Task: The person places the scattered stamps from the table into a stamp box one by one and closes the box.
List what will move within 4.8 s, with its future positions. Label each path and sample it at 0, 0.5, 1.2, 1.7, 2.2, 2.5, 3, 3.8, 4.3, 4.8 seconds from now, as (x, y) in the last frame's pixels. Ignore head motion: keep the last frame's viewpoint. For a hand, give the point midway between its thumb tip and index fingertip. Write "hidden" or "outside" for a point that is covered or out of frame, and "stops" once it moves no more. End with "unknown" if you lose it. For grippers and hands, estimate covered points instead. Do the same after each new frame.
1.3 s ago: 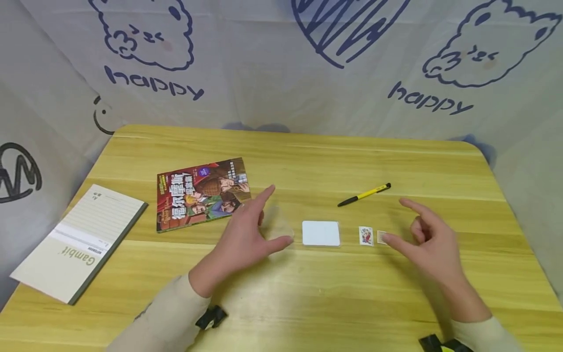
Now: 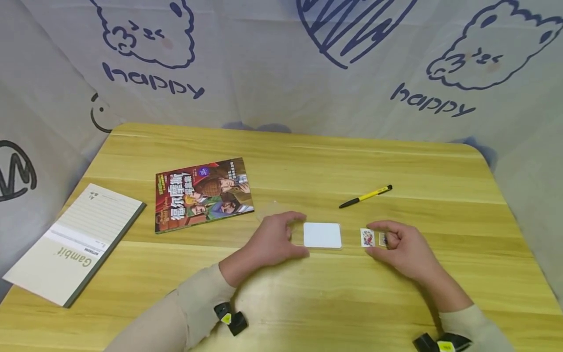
white stamp with red picture: (368, 238) (367, 238) (351, 232) (325, 231) (318, 233) stops
right hand: (360, 235) (360, 236) (345, 230) (322, 230) (314, 232) (313, 232) (323, 231) (365, 236) (376, 239) (377, 239)

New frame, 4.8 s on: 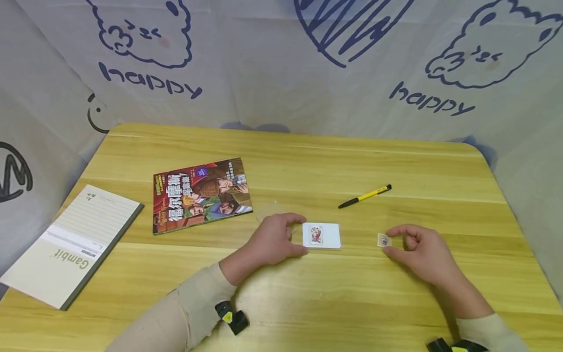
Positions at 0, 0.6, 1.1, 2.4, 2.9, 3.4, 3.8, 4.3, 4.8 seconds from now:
tan stamp with dark emblem: (384, 241) (384, 247) (385, 243) (332, 238) stops
right hand: (377, 239) (378, 242) (381, 239) (332, 234) (330, 231) (330, 230) (331, 229) (331, 232) (329, 235)

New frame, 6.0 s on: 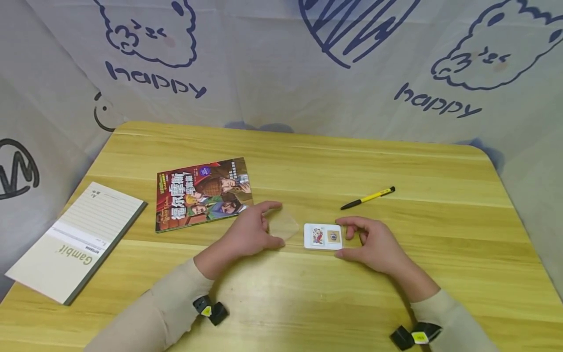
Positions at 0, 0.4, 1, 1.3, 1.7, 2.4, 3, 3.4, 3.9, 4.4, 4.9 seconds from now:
clear plastic box lid: (281, 226) (283, 226) (282, 233) (280, 236) (278, 241) (289, 235) (317, 234) (321, 235) stops
left hand: (283, 222) (281, 221) (276, 228) (273, 232) (271, 239) (281, 235) (307, 232) (311, 233) (313, 234) (306, 235) (305, 234)

